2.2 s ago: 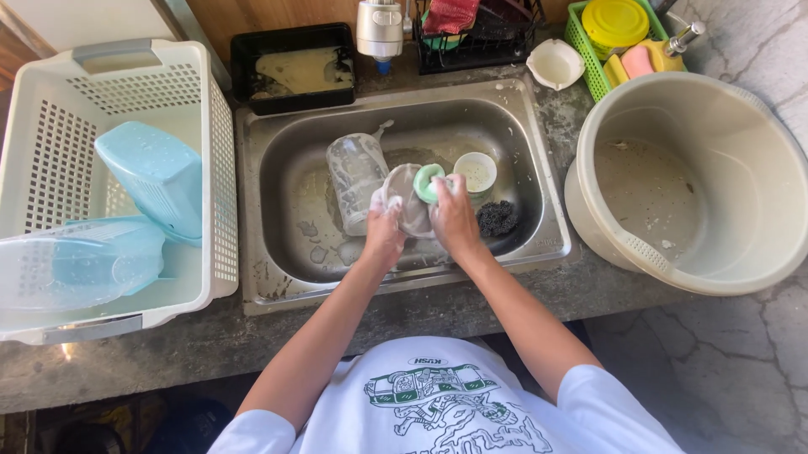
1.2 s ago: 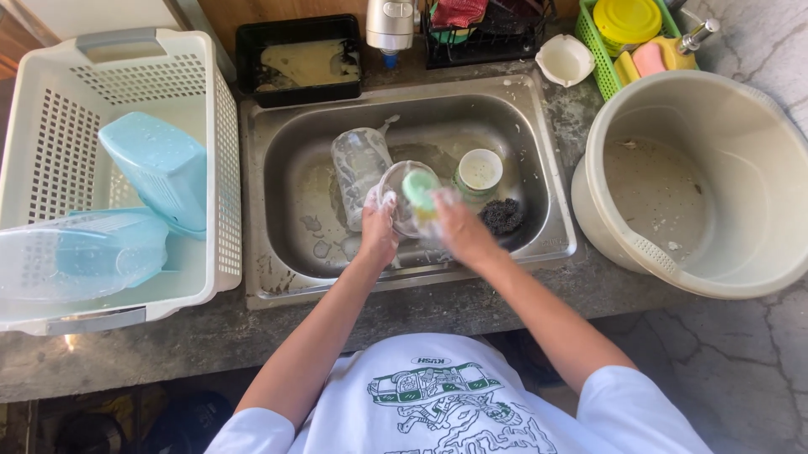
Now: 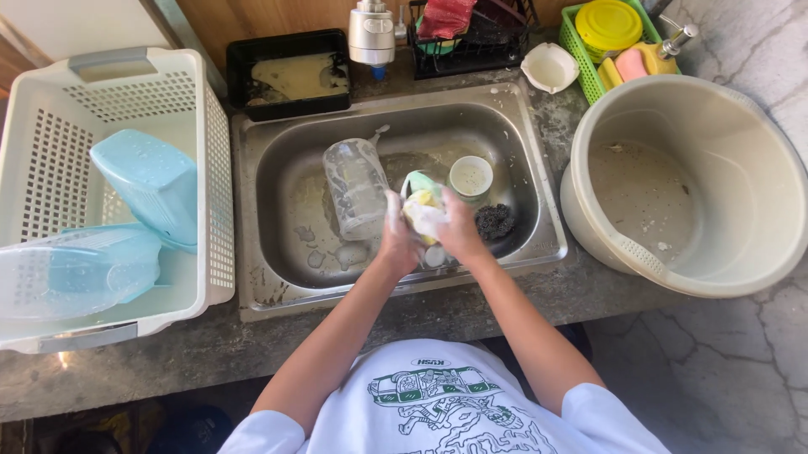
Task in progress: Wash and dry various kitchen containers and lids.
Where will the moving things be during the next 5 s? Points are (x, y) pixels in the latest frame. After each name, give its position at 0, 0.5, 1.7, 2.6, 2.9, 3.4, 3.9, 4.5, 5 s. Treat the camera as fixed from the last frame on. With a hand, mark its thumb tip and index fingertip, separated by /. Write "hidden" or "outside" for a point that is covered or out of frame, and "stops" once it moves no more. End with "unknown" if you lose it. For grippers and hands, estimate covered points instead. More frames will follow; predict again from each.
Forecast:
round grey-brown lid: (412, 206) (413, 199) (394, 185) (409, 202) (420, 204) (424, 189) (397, 201) (431, 183) (416, 185)
green and yellow sponge: (424, 195) (411, 219) hidden (551, 182) stops
left hand: (397, 199)/(430, 197) (390, 205)/(395, 203) (379, 188)/(379, 180) (389, 202)/(386, 192) (406, 190)/(403, 188) (426, 218)/(440, 184) (378, 194)/(379, 192) (446, 207)/(453, 178) (448, 212)/(446, 181)
right hand: (420, 213)/(424, 190) (417, 231)/(424, 205) (422, 65)/(423, 53) (430, 175)/(433, 169) (436, 201)/(425, 202) (463, 174)/(430, 178) (421, 175)/(410, 179) (464, 154)/(425, 165) (455, 176)/(421, 179)

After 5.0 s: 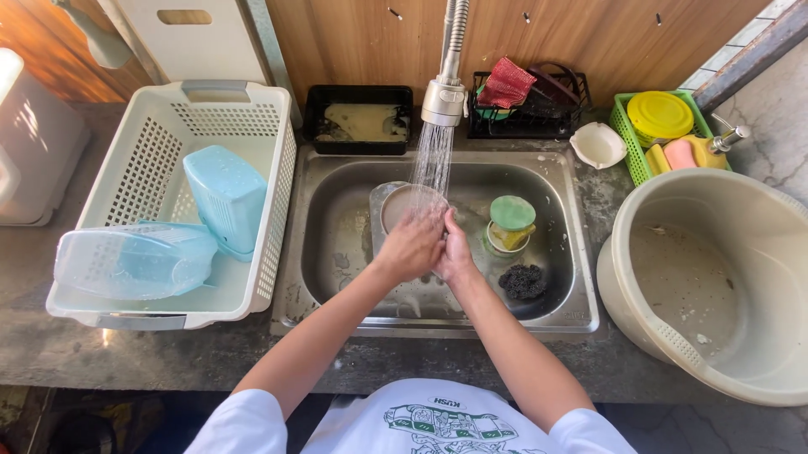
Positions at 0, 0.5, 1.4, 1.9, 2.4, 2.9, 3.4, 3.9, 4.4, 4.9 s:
round grey-brown lid: (413, 213) (390, 202) (417, 232) (433, 208) (421, 224) (414, 241) (405, 217) (425, 217) (408, 232) (423, 227)
left hand: (439, 241)/(440, 212) (385, 221)/(362, 187) (444, 243)/(437, 209) (431, 188)/(428, 174) (434, 232)/(430, 204) (423, 217)/(416, 191) (422, 240)/(420, 214) (434, 251)/(440, 223) (401, 247)/(405, 249) (397, 208)/(401, 206)
right hand: (451, 208)/(419, 208) (424, 179)/(390, 185) (449, 212)/(419, 208) (467, 205)/(448, 196) (446, 223)/(429, 212) (434, 232)/(421, 222) (430, 211)/(413, 203) (455, 212)/(436, 210) (398, 210)/(408, 193) (451, 215)/(442, 213)

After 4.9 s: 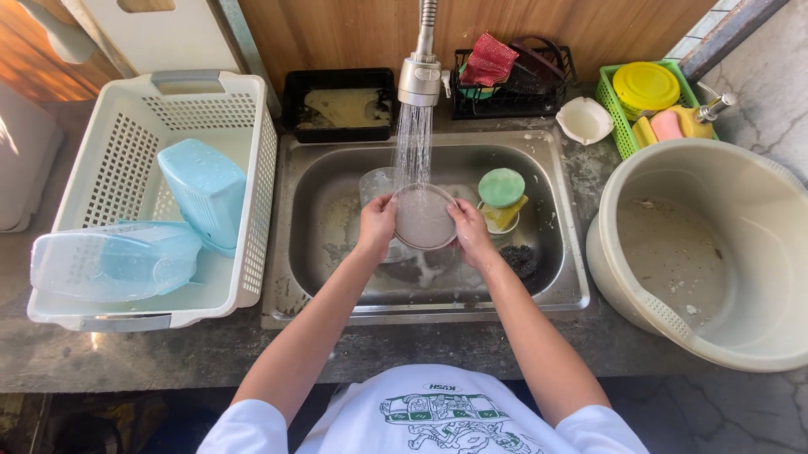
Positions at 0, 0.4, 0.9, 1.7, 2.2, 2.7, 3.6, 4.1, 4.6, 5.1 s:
round grey-brown lid: (423, 217) (418, 218) (430, 190) (400, 201) (394, 213) (429, 210) (399, 198) (439, 233) (411, 264) (309, 261)
left hand: (396, 198)/(401, 196) (381, 203)/(392, 204) (401, 187)/(407, 186) (430, 230)/(427, 190) (368, 202)/(382, 204) (439, 236)/(446, 207) (382, 226)/(369, 213) (415, 252)/(412, 251) (384, 271)/(395, 276) (284, 272)/(275, 255)
right hand: (450, 205)/(441, 203) (444, 202)/(438, 197) (453, 179)/(446, 176) (432, 192)/(422, 188) (413, 176)/(410, 177) (465, 175)/(431, 191) (411, 199)/(414, 187) (458, 229)/(453, 228) (431, 285)/(421, 279) (312, 316)/(273, 235)

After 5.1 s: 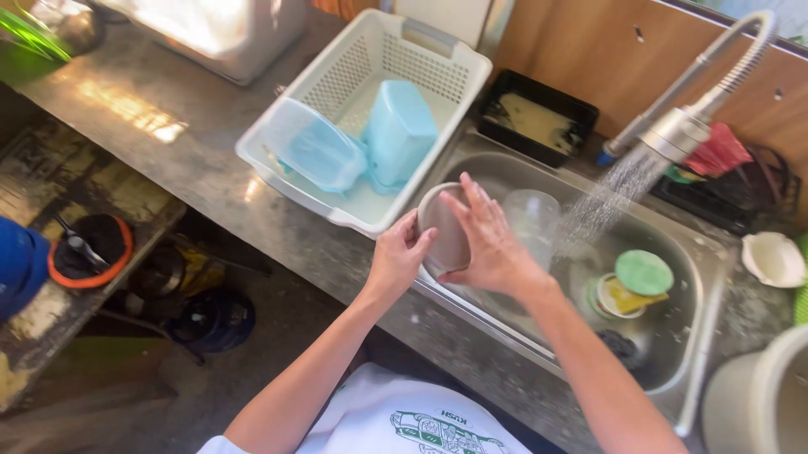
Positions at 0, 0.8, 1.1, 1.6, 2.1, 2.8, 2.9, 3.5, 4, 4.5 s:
round grey-brown lid: (446, 228) (386, 113) (389, 145) (374, 130) (388, 159) stops
clear plastic container: (528, 227) (528, 227) (528, 227) (528, 227) (532, 202) (557, 256) (547, 242) (534, 241) (539, 224) (548, 245)
left hand: (434, 231)/(429, 212) (370, 147)/(361, 110) (375, 149)/(370, 112) (370, 159)/(369, 131) (496, 252)/(501, 234) (554, 277)/(572, 252) (556, 282)/(547, 277) (529, 269)/(528, 265) (556, 219)/(565, 218) (540, 218)/(543, 238)
right hand: (442, 284)/(445, 193) (388, 169)/(397, 95) (397, 169)/(402, 101) (387, 164)/(403, 96) (548, 238)/(549, 208) (582, 270)/(569, 256) (583, 256)/(575, 251) (577, 260)/(566, 244) (545, 258)/(586, 238) (548, 219)/(542, 207)

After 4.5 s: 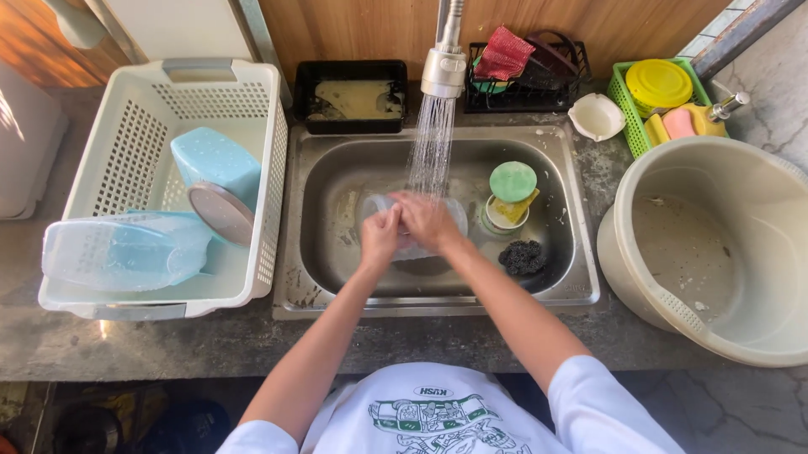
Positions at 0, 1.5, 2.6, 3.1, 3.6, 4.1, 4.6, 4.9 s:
clear plastic container: (414, 226) (425, 218) (427, 212) (406, 231) (412, 210) (413, 219) stops
left hand: (397, 205)/(408, 222) (424, 204)/(394, 189) (408, 196)/(395, 183) (365, 171)/(389, 190) (408, 194)/(409, 179) (413, 257)/(415, 255) (439, 236)/(437, 243) (436, 241)/(430, 246)
right hand: (401, 205)/(394, 195) (446, 214)/(420, 215) (453, 204)/(423, 207) (427, 224)/(410, 216) (409, 238)/(448, 182) (448, 210)/(422, 210) (435, 212)/(430, 198) (440, 214)/(435, 195)

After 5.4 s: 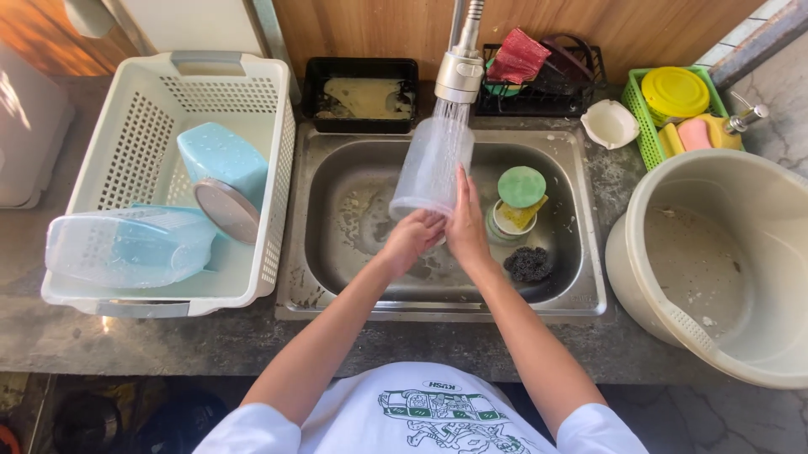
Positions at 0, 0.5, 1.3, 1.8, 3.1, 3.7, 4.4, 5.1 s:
clear plastic container: (432, 170) (425, 160) (411, 202) (418, 194) (417, 202) (420, 201) (426, 198) (418, 183)
left hand: (431, 235)/(445, 211) (394, 185)/(405, 184) (421, 228)/(416, 205) (451, 226)/(440, 224) (442, 236)/(436, 228) (375, 189)/(384, 201) (433, 191)/(436, 191) (462, 189)/(458, 199)
right hand: (452, 208)/(459, 165) (426, 227)/(454, 173) (447, 212)/(447, 177) (450, 201)/(446, 175) (449, 195)/(444, 174) (425, 182)/(440, 159) (452, 202)/(458, 168) (452, 179)/(444, 153)

